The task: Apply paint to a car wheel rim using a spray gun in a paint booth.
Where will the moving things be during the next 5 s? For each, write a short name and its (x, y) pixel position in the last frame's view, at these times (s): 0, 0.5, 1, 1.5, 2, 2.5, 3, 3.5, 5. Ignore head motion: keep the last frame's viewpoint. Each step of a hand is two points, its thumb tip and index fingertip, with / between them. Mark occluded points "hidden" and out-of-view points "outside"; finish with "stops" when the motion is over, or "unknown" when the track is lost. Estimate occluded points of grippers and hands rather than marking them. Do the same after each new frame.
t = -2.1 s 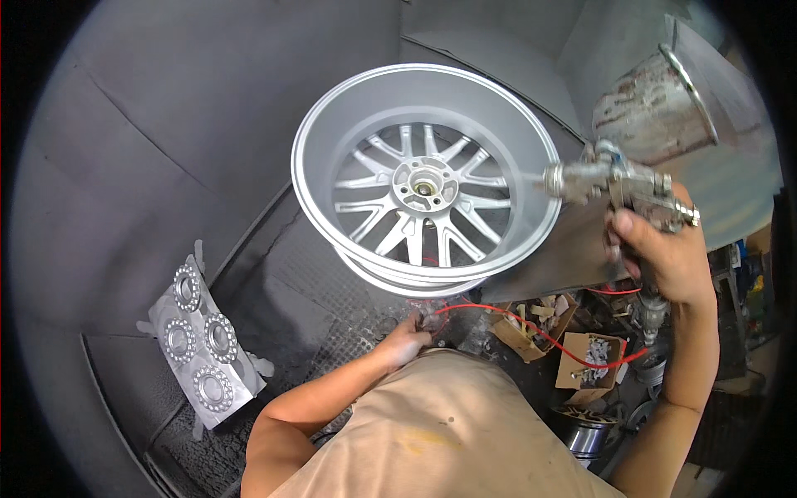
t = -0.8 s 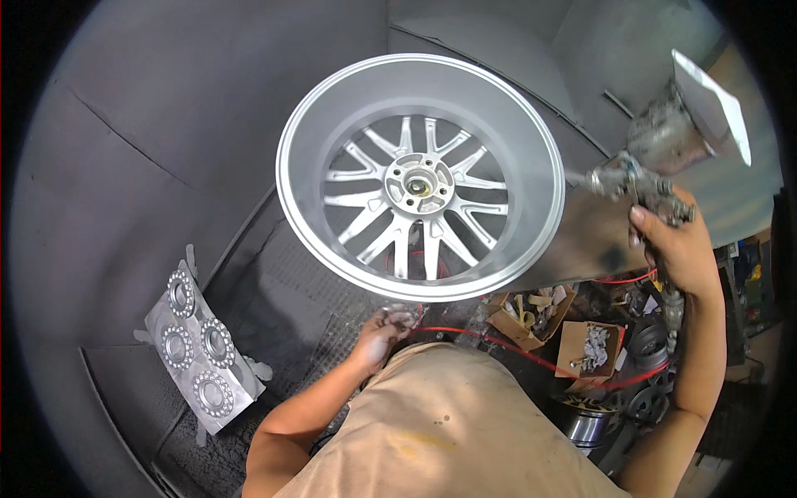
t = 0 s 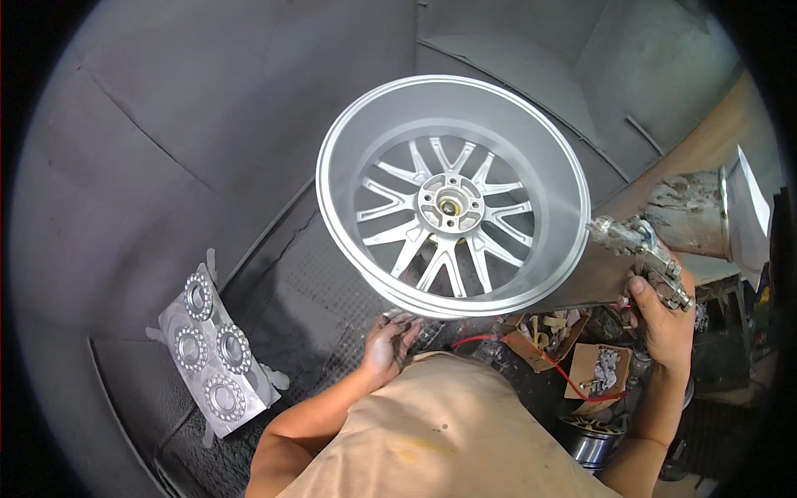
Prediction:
silver alloy wheel rim: (451, 199) (454, 204) (455, 216) (455, 216) (455, 216) (455, 216) (455, 216) (455, 216) (501, 188)
metal spray gun with paint cup and paper strainer: (654, 239) (610, 304) (478, 356) (404, 419) (279, 464) outside outside outside outside
red air hose: (538, 350) (515, 330) (527, 348) (498, 349) (454, 460) outside outside (411, 492) (411, 492)
left hand: (401, 325)/(403, 312) (426, 333)/(419, 320) (468, 437)/(462, 427) outside outside outside outside outside (478, 71)/(442, 83)
right hand: (633, 282)/(635, 239) (591, 330)/(592, 320) (502, 393)/(495, 377) (431, 478)/(416, 466) outside outside outside (466, 446)/(464, 431) (443, 360)/(436, 387)

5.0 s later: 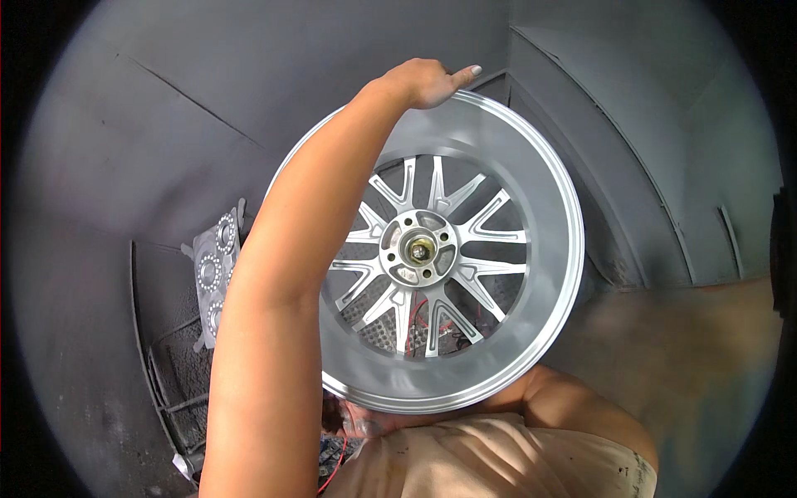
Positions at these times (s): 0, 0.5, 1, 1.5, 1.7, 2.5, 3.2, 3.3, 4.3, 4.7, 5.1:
silver alloy wheel rim: (420, 248) (387, 284) (327, 302) (409, 256) (403, 272) stops
metal spray gun with paint cup and paper strainer: (186, 468) (186, 468) (186, 468) (186, 468) (186, 468) (186, 468) (176, 448) (179, 448) (266, 444) outside outside
red air hose: (339, 462) (339, 462) (339, 462) (339, 462) (339, 462) (315, 441) (304, 449) (299, 461) (289, 445) outside outside
left hand: (478, 75)/(445, 84) (473, 82)/(440, 79) (147, 278)/(184, 242) (322, 251)/(358, 253) (325, 287)/(356, 291) (337, 431)/(344, 425) (204, 466)/(201, 471) (205, 466)/(202, 469) (322, 462)/(315, 450) outside/(381, 497) outside
right hand: (330, 378)/(304, 395) (349, 371)/(324, 387) (365, 276)/(342, 286) (466, 236)/(447, 243) (478, 256)/(461, 264) (460, 374)/(472, 385) (326, 375)/(335, 375) (315, 395)/(324, 390) (290, 422)/(293, 398) (390, 485)/(393, 461) outside

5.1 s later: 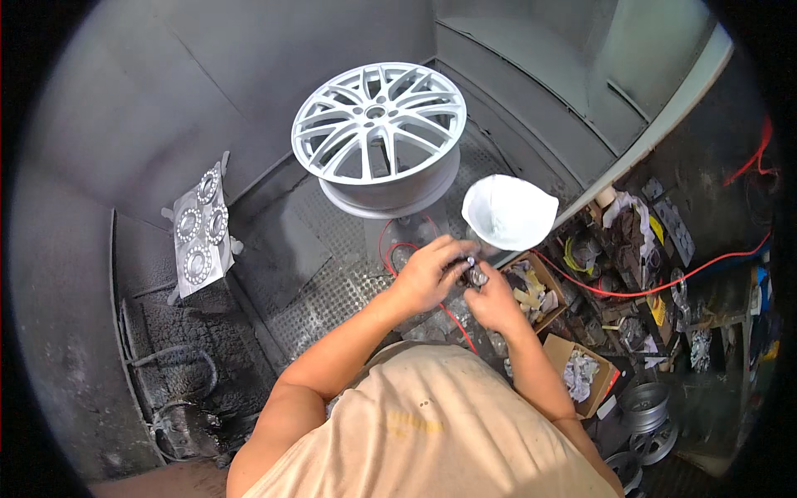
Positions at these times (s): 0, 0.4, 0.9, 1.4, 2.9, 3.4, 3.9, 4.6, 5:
silver alloy wheel rim: (380, 134) (380, 134) (380, 134) (385, 130) (379, 133) (379, 133) (374, 132) (362, 130) (362, 130)
metal spray gun with paint cup and paper strainer: (483, 256) (468, 254) (430, 203) (436, 113) (473, 286) (537, 277) (480, 299) (470, 308) (462, 301)
red air hose: (460, 326) (378, 235) (312, 136) (271, 74) (399, 244) (363, 260) (352, 240) (350, 220) (352, 253)
left hand: (461, 267)/(473, 253) (434, 247)/(440, 236) (359, 169)/(364, 149) (339, 148)/(336, 120) (383, 302)/(390, 299) (345, 226)/(344, 208) (340, 200)/(343, 173) (416, 294)/(434, 285) (359, 210)/(361, 177)
right hand: (469, 290)/(462, 266) (431, 262)/(434, 250) (364, 186)/(372, 172) (382, 113)/(391, 103) (429, 283)/(440, 263) (490, 287)/(504, 268) (422, 298)/(439, 281) (418, 302)/(426, 291) (403, 306)/(416, 281)

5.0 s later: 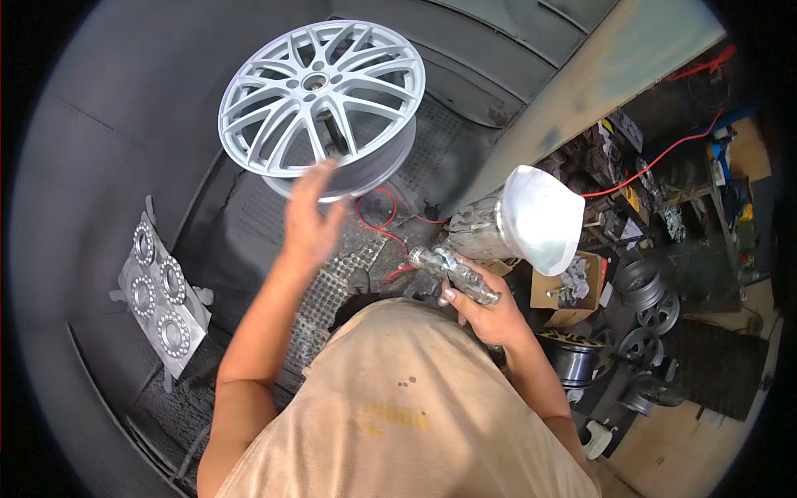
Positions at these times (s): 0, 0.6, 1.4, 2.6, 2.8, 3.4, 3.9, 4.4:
silver alloy wheel rim: (321, 107) (319, 106) (318, 102) (340, 97) (338, 95) (351, 83) (367, 94) (358, 96)
metal spray gun with paint cup and paper strainer: (471, 254) (477, 245) (486, 226) (491, 259) (544, 211) (535, 213) (500, 239) (503, 254)
red air hose: (401, 270) (398, 260) (429, 272) (407, 270) (468, 251) (481, 250) (471, 271) (571, 292)
left hand: (349, 205)/(339, 165) (292, 190)/(291, 163) (294, 193)/(290, 166) (273, 178)/(281, 160) (256, 164)/(266, 153) (316, 190)/(312, 160) (303, 190)/(303, 162) (263, 174)/(266, 159)
right hand: (448, 293)/(445, 260) (458, 282)/(457, 250) (466, 261)/(475, 231) (475, 303)/(474, 267) (517, 244)/(524, 217) (513, 229)/(525, 205) (483, 257)/(487, 230) (489, 280)/(483, 241)

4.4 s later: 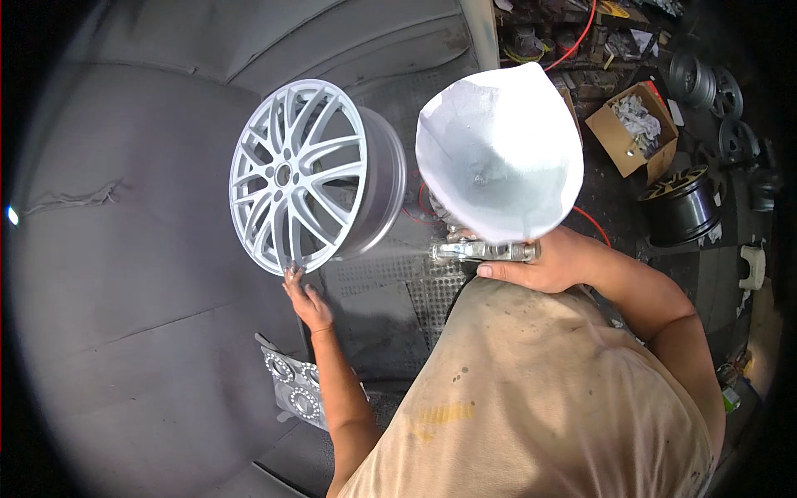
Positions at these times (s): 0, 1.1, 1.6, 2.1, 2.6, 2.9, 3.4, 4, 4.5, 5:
silver alloy wheel rim: (314, 176) (302, 236) (304, 239) (295, 261) (285, 289) (286, 282) (289, 268) (280, 341) (272, 318) (270, 311)
metal spray gun with paint cup and paper strainer: (491, 237) (470, 266) (493, 238) (470, 275) (448, 293) (440, 302) (445, 290) (417, 335) (412, 314) (437, 307)
red air hose: (590, 219) (549, 265) (467, 284) (447, 328) (440, 335) (499, 313) (430, 321) (405, 364) (398, 345) (420, 343)
left hand: (307, 283)/(302, 269) (334, 305)/(316, 290) (315, 317)/(304, 300) (294, 322)/(284, 305) (320, 325)/(308, 308) (313, 326)/(304, 311) (294, 328)/(292, 314) (323, 344)/(311, 329) (315, 340)/(299, 329) (306, 341)/(293, 329)
right hand: (488, 274)/(465, 238) (467, 300)/(458, 272) (479, 267)/(479, 231) (455, 306)/(456, 271) (437, 320)/(438, 296) (433, 331)/(428, 302) (436, 310)/(434, 284) (410, 349)/(408, 324) (404, 332)/(400, 307) (432, 325)/(429, 302)

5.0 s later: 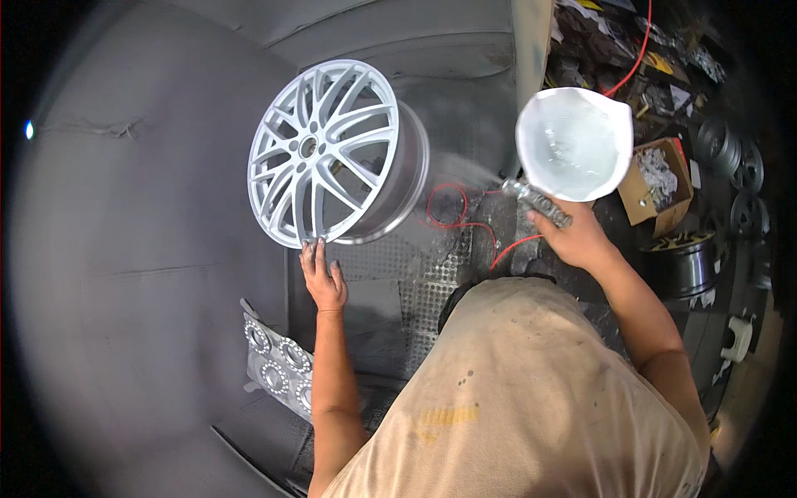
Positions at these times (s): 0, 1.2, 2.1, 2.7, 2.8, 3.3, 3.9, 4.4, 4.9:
silver alloy wheel rim: (334, 153) (242, 199) (286, 159) (235, 149) (246, 155) (236, 181) (228, 176) (265, 149) (270, 115)
metal spray gun with paint cup and paper strainer: (544, 193) (337, 139) outside (383, 39) (370, 54) (260, 112) (239, 62) (344, 4) outside
red air hose: (513, 245) (383, 250) (361, 179) (390, 114) (378, 122) (300, 176) (321, 163) (395, 134) (425, 103)
left hand: (330, 261)/(318, 240) (402, 267)/(418, 263) (309, 232)/(316, 224) (430, 219)/(438, 217) (453, 217)/(455, 212) (390, 240)/(392, 235) (387, 241)/(393, 232) (350, 248)/(357, 239) (430, 206)/(435, 201)
right hand: (536, 216)/(533, 190) (352, 188)/(343, 155) (318, 23)/(326, 19) (397, 68)/(398, 56) (383, 82)/(384, 67) (270, 136)/(270, 126) (246, 83)/(252, 78) (349, 27)/(348, 17) (408, 16)/(394, 6)

